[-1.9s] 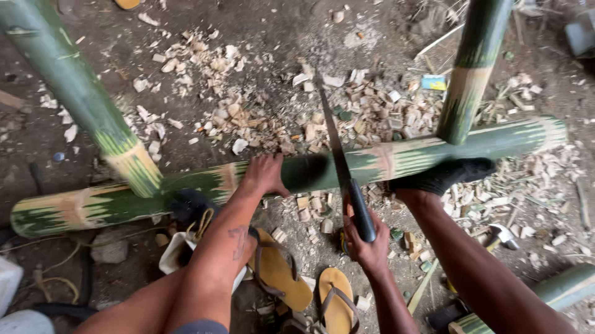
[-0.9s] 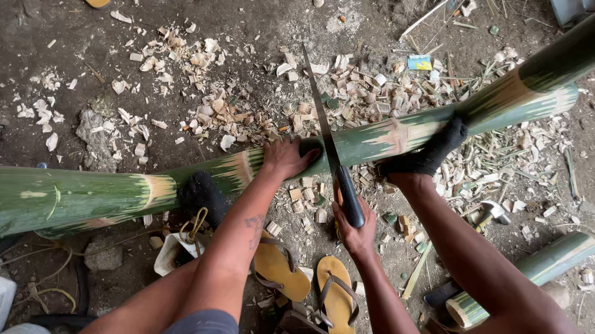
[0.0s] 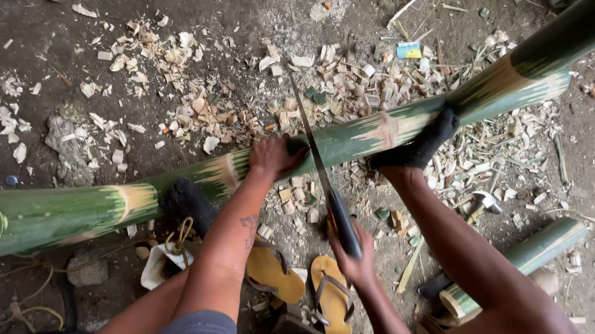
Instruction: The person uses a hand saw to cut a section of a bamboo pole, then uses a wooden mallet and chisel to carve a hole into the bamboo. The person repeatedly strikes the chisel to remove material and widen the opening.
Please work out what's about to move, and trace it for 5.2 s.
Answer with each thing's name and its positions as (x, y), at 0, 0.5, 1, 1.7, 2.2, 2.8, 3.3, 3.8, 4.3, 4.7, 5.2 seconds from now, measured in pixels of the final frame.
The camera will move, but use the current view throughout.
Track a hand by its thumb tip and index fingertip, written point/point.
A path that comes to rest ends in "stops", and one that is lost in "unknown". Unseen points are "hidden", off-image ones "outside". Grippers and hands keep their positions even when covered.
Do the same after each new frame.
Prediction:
hand saw: (321, 169) (304, 124) (302, 105) (308, 103) (305, 105) (311, 102) (311, 123) (313, 123) (327, 162) (336, 204) (328, 181)
long green bamboo pole with two legs: (311, 150) (307, 144) (305, 139) (307, 146) (308, 147) (311, 144) (310, 146) (310, 146) (312, 141) (313, 141) (312, 147)
left hand: (305, 151)/(283, 142) (304, 146)/(281, 142) (304, 158)/(278, 140) (299, 178)/(282, 146) (299, 176)/(282, 138) (303, 174)/(286, 143) (300, 176)/(290, 142) (299, 173)/(283, 128) (305, 169)/(284, 128) (302, 171)/(283, 141) (301, 173)/(283, 138)
right hand: (322, 204)/(326, 197) (319, 181)/(321, 175) (315, 179)/(320, 181) (314, 175)/(318, 174) (317, 167)/(320, 166) (323, 182)/(325, 177) (323, 189)/(325, 184) (317, 171)/(318, 167) (317, 168)/(320, 167) (328, 211)/(331, 202) (312, 180)/(316, 172)

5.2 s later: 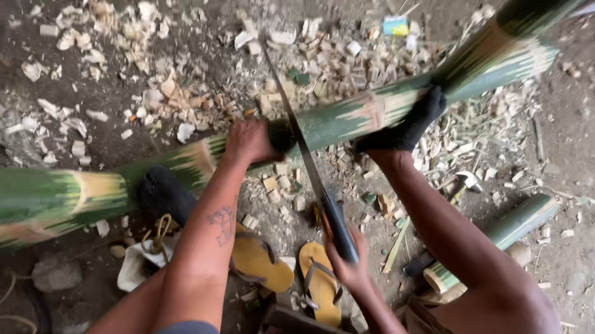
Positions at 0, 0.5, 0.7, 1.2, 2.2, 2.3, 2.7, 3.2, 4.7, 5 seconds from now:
hand saw: (310, 167) (284, 95) (358, 110) outside (526, 177) stops
long green bamboo pole with two legs: (293, 132) (287, 133) (294, 130) (308, 133) (308, 133) (308, 133) (308, 133) (308, 133) (299, 133) (300, 141)
wooden-handled chisel with black wrap: (419, 264) (419, 264) (419, 264) (419, 264) (419, 264) (514, 246) (558, 235) (523, 208) (365, 90) (320, 92)
wooden log mallet: (518, 254) (518, 254) (518, 254) (518, 254) (518, 254) (518, 254) (518, 254) (491, 278) (455, 189) (455, 189)
left hand: (283, 159)/(261, 124) (284, 160)/(267, 107) (298, 137)/(285, 110) (572, 195)/(562, 192) (451, 209)/(447, 209) (447, 209)/(443, 209) (476, 230)/(460, 229) (449, 209)/(436, 206) (304, 161)/(292, 105) (309, 173)/(309, 116)
right hand: (292, 167)/(297, 158) (300, 156)/(301, 153) (374, 210)/(374, 186) (569, 226)/outside (428, 258)/(430, 273) (432, 257)/(432, 266) (440, 255)/(424, 250) (445, 289)/(469, 300) (352, 121)/(364, 106) (330, 119)/(339, 109)

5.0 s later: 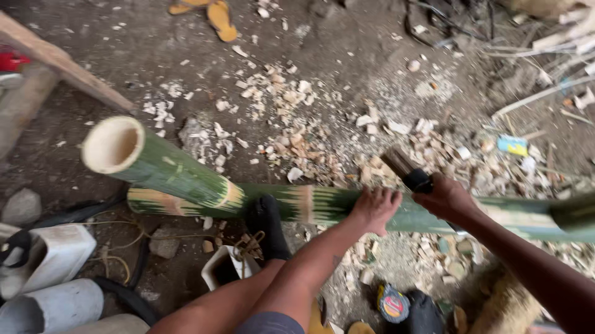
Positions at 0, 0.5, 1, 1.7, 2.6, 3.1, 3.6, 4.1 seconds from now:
long green bamboo pole with two legs: (381, 210) (354, 206) (360, 211) (371, 206) (362, 198) stops
wooden-handled chisel with black wrap: (416, 180) (363, 168) (410, 206) (419, 208) (525, 271) (437, 201) (350, 160) (354, 155)
wooden log mallet: (509, 306) (509, 306) (509, 306) (509, 306) (535, 319) outside (408, 255) (520, 225)
left hand: (382, 240)/(397, 192) (357, 231)/(362, 195) (354, 238)/(367, 187) (368, 231)/(372, 184) (543, 291)/(540, 265) (468, 220)/(446, 203) (372, 155)/(363, 150) (376, 153)/(366, 159)
right hand: (417, 201)/(427, 195) (358, 181)/(363, 182) (405, 218)/(405, 215) (413, 229)/(416, 213) (523, 295)/(556, 303) outside (393, 274)/(414, 258) (463, 258)/(496, 244)

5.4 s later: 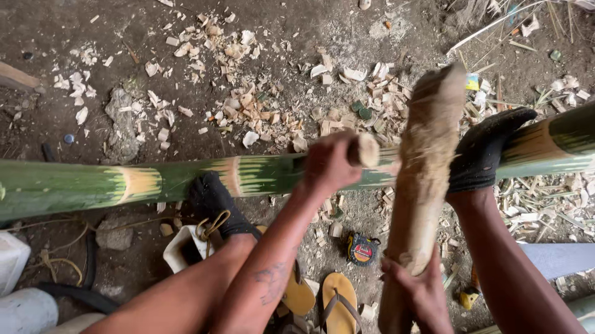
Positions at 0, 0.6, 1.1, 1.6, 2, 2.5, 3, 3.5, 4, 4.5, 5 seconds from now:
wooden-handled chisel with black wrap: (342, 153) (380, 165) (375, 163) (374, 164) (372, 159) (366, 149) (368, 157) (359, 162) (363, 157) (363, 155) (359, 152)
wooden log mallet: (420, 199) (458, 193) (450, 197) (463, 190) (463, 187) (440, 196) (526, 205) outside outside outside outside
left hand: (366, 157)/(360, 142) (410, 159)/(407, 154) (413, 158)/(400, 144) (409, 157)/(398, 152) (397, 140)/(388, 143) (394, 132)/(385, 140) (403, 155)/(389, 142) (401, 152)/(387, 149) (394, 149)/(386, 137) (395, 157)/(382, 139) (391, 150)/(380, 141)
right hand: (386, 262)/(412, 238) (410, 266)/(442, 243) (405, 267)/(438, 244) (412, 272)/(446, 246) (410, 270)/(447, 245) (408, 278)/(455, 242) (464, 297)/(515, 256) outside/(583, 297) (430, 184)/(444, 174) (431, 171)/(449, 160) (431, 171)/(444, 164)

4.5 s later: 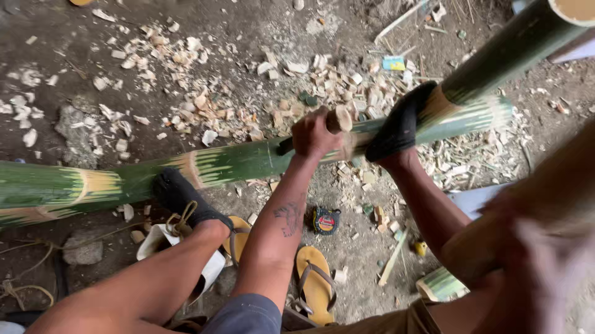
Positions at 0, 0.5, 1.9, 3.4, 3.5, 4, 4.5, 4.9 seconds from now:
long green bamboo pole with two legs: (270, 157) (270, 157) (270, 157) (290, 153) (280, 162) stops
wooden-handled chisel with black wrap: (314, 133) (310, 131) (310, 135) (336, 139) (330, 142) (326, 142) (326, 154) (309, 152)
wooden log mallet: (535, 204) (534, 237) (399, 144) (349, 186) (358, 187) (444, 123) (379, 173) (369, 176)
left hand: (340, 128)/(326, 115) (336, 123)/(325, 117) (325, 132)/(317, 127) (297, 166)/(289, 138) (322, 161)/(319, 130) (345, 142)/(335, 135) (343, 154)/(331, 133) (335, 137)/(323, 127)
right hand: (372, 135)/(384, 123) (373, 136)/(381, 128) (364, 215)/(397, 186) (334, 222)/(359, 199) (339, 221)/(368, 199) (388, 196)/(435, 165) (361, 216)/(391, 185) (352, 218)/(386, 188)

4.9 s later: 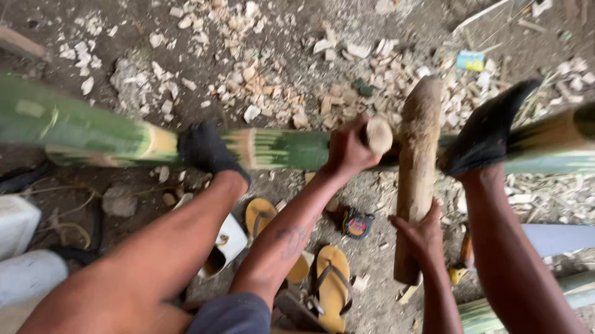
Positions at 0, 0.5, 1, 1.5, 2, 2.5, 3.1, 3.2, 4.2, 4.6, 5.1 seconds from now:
wooden-handled chisel with black wrap: (358, 141) (373, 129) (265, 87) (394, 139) (393, 135) (380, 109) (375, 124) (374, 122) (369, 134) (363, 117) (340, 105)
wooden log mallet: (416, 178) (414, 172) (413, 172) (415, 174) (414, 172) (414, 170) (442, 133) (456, 129) (450, 150) (418, 136) (394, 183)
left hand: (392, 129)/(382, 117) (400, 125)/(391, 114) (290, 73)/(273, 68) (427, 137)/(419, 122) (417, 134)/(409, 119) (411, 94)/(398, 94) (407, 119)/(392, 109) (404, 118)/(390, 109) (394, 111)/(382, 110) (388, 104)/(376, 107) (375, 126)/(374, 119)
right hand: (389, 219)/(432, 195) (391, 215)/(435, 194) (390, 215)/(434, 194) (391, 213)/(431, 193) (391, 213)/(432, 192) (392, 214)/(430, 194) (425, 219)/(482, 180) (430, 216)/(491, 176) (430, 237)/(481, 189) (400, 216)/(450, 180) (370, 228)/(410, 204)

